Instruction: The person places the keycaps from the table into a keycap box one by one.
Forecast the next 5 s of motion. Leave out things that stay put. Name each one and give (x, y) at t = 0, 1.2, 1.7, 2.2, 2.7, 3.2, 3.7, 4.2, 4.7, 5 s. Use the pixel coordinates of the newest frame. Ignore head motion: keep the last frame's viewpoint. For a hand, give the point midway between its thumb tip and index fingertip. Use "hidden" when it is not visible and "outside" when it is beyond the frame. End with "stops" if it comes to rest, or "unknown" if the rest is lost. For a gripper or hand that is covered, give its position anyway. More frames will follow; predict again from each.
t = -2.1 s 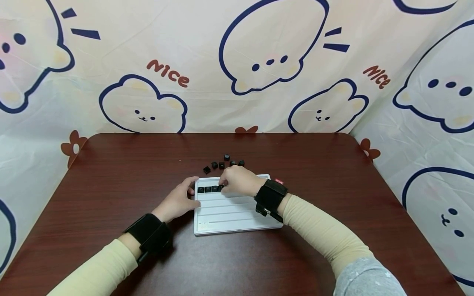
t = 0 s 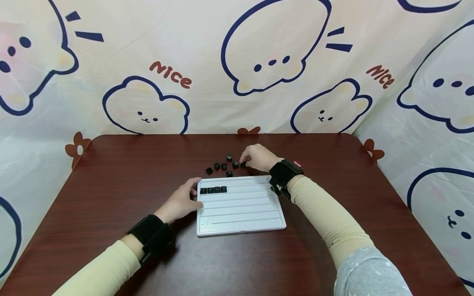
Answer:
black keycap: (243, 164) (244, 163) (245, 165) (248, 165) (251, 164) (250, 167) (241, 180) (234, 187) stops
right hand: (252, 164) (249, 166) (249, 166) (253, 166) (256, 166) (255, 170) (246, 183) (240, 189) stops

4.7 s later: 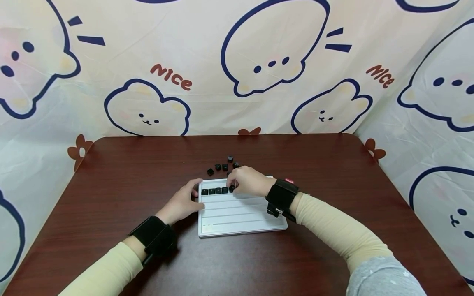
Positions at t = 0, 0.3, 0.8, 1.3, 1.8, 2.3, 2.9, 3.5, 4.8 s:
right hand: (239, 191) (238, 191) (237, 191) (240, 190) (240, 191) (242, 191) (243, 188) (245, 174) (242, 167)

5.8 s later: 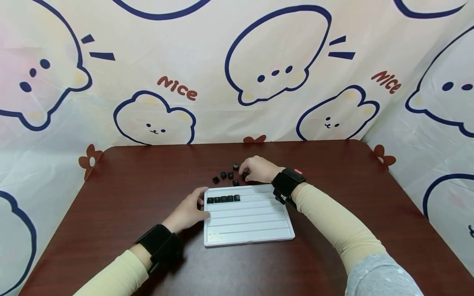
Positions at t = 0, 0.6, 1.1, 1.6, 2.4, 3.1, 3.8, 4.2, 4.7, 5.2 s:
black keycap: (244, 176) (245, 179) (246, 185) (247, 190) (244, 196) stops
right hand: (251, 178) (250, 181) (252, 188) (253, 194) (250, 199) (253, 197) (253, 198) (254, 198) (252, 191) (239, 174)

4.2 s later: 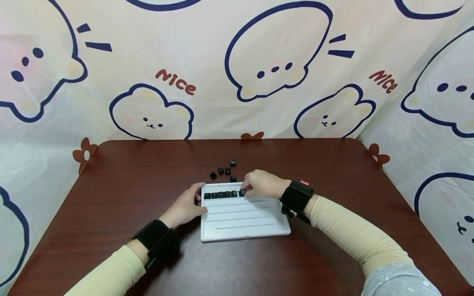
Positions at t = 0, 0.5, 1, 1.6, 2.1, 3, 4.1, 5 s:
black keycap: (227, 171) (227, 171) (227, 171) (227, 171) (227, 171) (233, 168) (248, 179) (251, 191)
right hand: (251, 195) (249, 188) (237, 170) (234, 173) (233, 172) (238, 170) (254, 182) (258, 193)

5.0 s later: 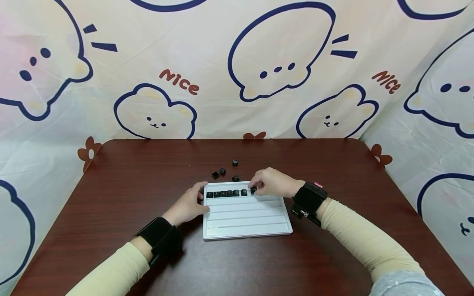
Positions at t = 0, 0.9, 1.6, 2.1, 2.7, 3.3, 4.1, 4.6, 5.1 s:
right hand: (260, 192) (258, 193) (256, 193) (257, 193) (258, 192) (260, 193) (242, 179) stops

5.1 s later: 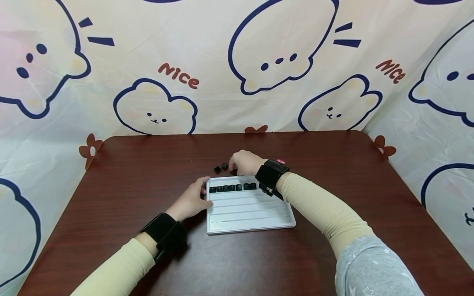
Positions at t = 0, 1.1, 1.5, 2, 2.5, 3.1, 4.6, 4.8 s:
black keycap: (235, 172) (249, 170) (255, 176) (260, 182) (260, 185) stops
right hand: (243, 171) (256, 173) (262, 178) (266, 185) (266, 187) (266, 187) (267, 178) (257, 166)

